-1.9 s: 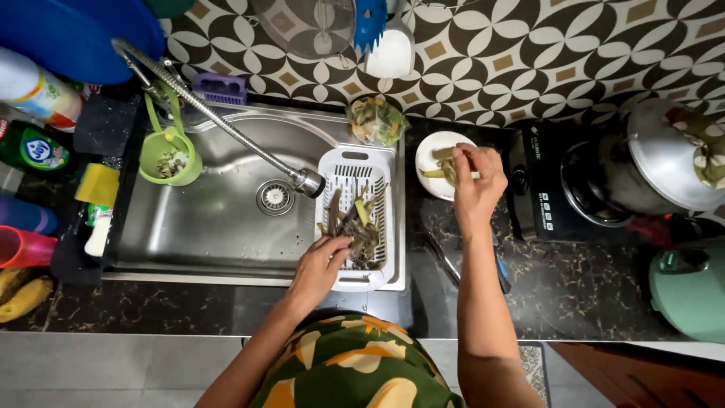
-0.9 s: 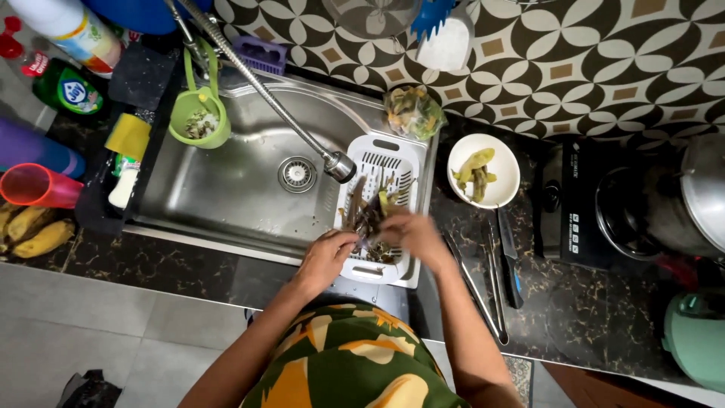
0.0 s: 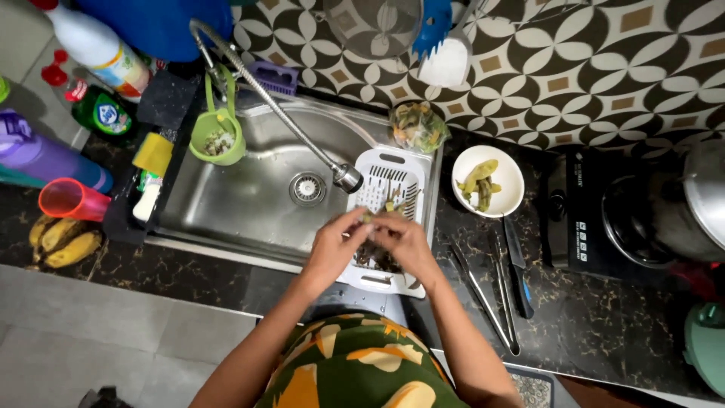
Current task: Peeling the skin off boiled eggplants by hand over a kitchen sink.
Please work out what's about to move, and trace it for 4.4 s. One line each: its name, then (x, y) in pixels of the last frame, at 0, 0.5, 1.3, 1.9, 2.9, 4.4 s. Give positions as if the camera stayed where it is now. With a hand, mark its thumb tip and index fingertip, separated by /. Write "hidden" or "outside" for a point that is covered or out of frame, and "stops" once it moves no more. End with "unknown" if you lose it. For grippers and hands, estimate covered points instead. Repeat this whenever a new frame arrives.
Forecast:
long boiled eggplant: (370, 224) (374, 230) (378, 230) (384, 227) (385, 233) (385, 233)
left hand: (370, 229)/(368, 211) (370, 234)/(378, 223) (373, 229)/(382, 217) (374, 225)/(380, 211) (382, 230)/(384, 218) (380, 226)/(394, 216)
right hand: (366, 237)/(363, 220) (380, 235)/(377, 230) (392, 232)/(390, 232) (393, 227)/(392, 221) (387, 231)/(384, 230) (390, 233)/(388, 229)

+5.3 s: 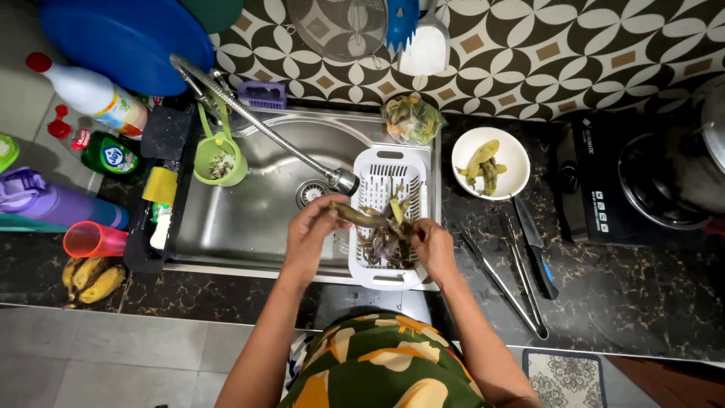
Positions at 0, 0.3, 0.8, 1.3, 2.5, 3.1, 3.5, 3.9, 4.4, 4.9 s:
long boiled eggplant: (357, 216) (363, 218) (381, 234) (380, 234) (380, 233) (357, 218) (370, 228) (375, 235) stops
left hand: (334, 212)/(343, 198) (346, 218)/(356, 200) (372, 228)/(371, 212) (376, 232)/(375, 220) (372, 232)/(371, 213) (342, 209)/(339, 193) (361, 220)/(361, 201) (372, 230)/(377, 212) (383, 240)/(378, 214) (375, 242)/(378, 212)
right hand: (411, 240)/(410, 236) (405, 229)/(398, 221) (380, 236)/(381, 227) (381, 239)/(383, 240) (393, 235)/(388, 234) (407, 240)/(410, 246) (390, 231)/(385, 219) (382, 238)/(380, 237) (385, 237)/(389, 241) (390, 235)/(390, 236)

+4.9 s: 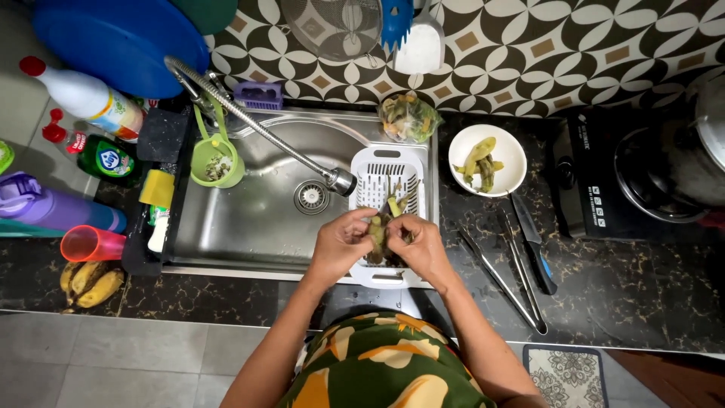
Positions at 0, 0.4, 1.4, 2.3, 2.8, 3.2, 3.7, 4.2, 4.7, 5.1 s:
long boiled eggplant: (377, 233) (375, 232) (375, 225) (351, 203) (365, 214) (350, 224) (351, 226) (387, 226) stops
left hand: (373, 240)/(375, 210) (373, 240)/(375, 211) (369, 228)/(372, 216) (332, 195)/(336, 180) (347, 203)/(353, 188) (338, 200)/(345, 185) (336, 193)/(341, 177) (383, 240)/(392, 218) (379, 238)/(386, 224) (380, 237)/(385, 223)
right hand: (388, 232)/(388, 234) (381, 236)/(378, 227) (391, 230)/(390, 227) (400, 244)/(400, 240) (399, 224)/(384, 218) (381, 244)/(372, 229) (378, 251)/(373, 240) (397, 230)/(395, 226) (390, 236)/(390, 233) (387, 236)/(387, 232)

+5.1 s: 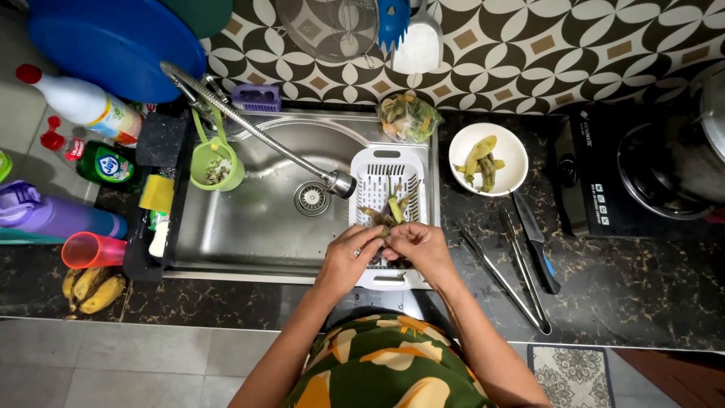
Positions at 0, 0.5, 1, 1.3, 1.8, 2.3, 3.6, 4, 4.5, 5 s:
long boiled eggplant: (384, 233) (384, 232) (384, 238) (383, 236) (382, 234) (378, 242) (377, 245) (379, 249) (378, 239) (377, 241)
left hand: (379, 241)/(383, 227) (384, 245)/(377, 222) (381, 252)/(383, 226) (379, 248)/(382, 229) (379, 246)/(379, 227) (369, 239)/(375, 227) (382, 232)/(382, 227) (384, 257)/(381, 248) (371, 238)/(371, 232) (371, 241)/(373, 234)
right hand: (385, 241)/(386, 236) (389, 242)/(381, 240) (392, 240)/(389, 237) (390, 240)/(393, 240) (391, 240)/(390, 236) (384, 247)/(382, 243) (388, 258)/(389, 256) (383, 250)/(393, 239) (389, 234)/(390, 226) (376, 248)/(381, 235)

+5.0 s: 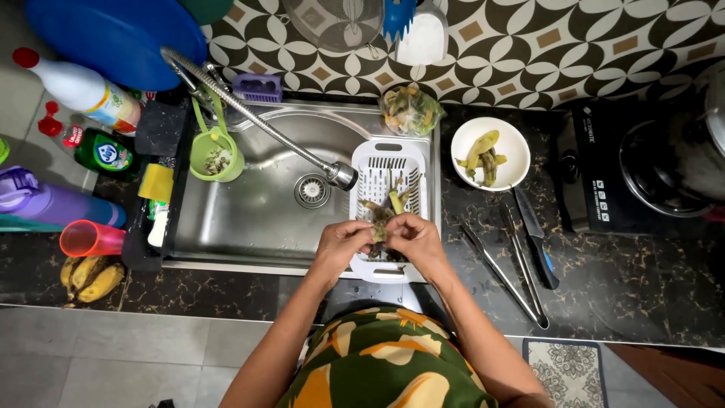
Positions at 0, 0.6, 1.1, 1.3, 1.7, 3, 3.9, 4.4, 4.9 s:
long boiled eggplant: (379, 232) (378, 230) (379, 224) (378, 224) (380, 219) (403, 212) (392, 212) (399, 209) (445, 181)
left hand: (374, 232)/(376, 225) (369, 224)/(370, 218) (371, 218)/(372, 213) (368, 215)/(371, 212) (376, 216)/(377, 211) (397, 203)/(401, 198) (365, 193)/(371, 190) (352, 192)/(355, 179) (432, 188)/(429, 173)
right hand: (379, 239)/(384, 226) (389, 231)/(389, 225) (395, 222)/(394, 221) (416, 217)/(415, 211) (386, 241)/(393, 215) (393, 238)/(401, 216) (388, 240)/(388, 224) (405, 223)/(403, 221) (451, 171)/(450, 181)

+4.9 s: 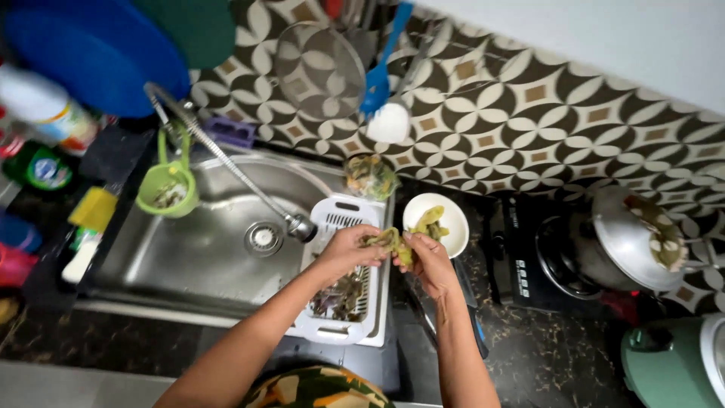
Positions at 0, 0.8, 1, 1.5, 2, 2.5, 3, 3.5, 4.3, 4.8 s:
long boiled eggplant: (397, 244) (439, 220) (446, 214) (436, 229) (426, 234) stops
chrome faucet handle: (190, 111) (190, 111) (190, 111) (190, 111) (190, 111) (190, 111) (190, 111) (178, 118) (164, 128) (164, 128)
left hand: (387, 249)/(385, 235) (431, 200)/(437, 195) (439, 181)/(442, 176) (427, 145)/(434, 137) (376, 179)/(383, 160) (335, 259)/(348, 237) (197, 175)/(197, 154) (176, 127)/(162, 103) (279, 245)/(279, 238) (288, 243)/(290, 237)
right hand: (405, 235)/(403, 244) (455, 227)/(457, 222) (460, 223)/(465, 217) (451, 227)/(455, 222) (459, 217)/(457, 213) (366, 244)/(360, 242) (308, 242)/(304, 245) (305, 236)/(291, 237) (307, 224)/(291, 230) (316, 234)/(312, 235)

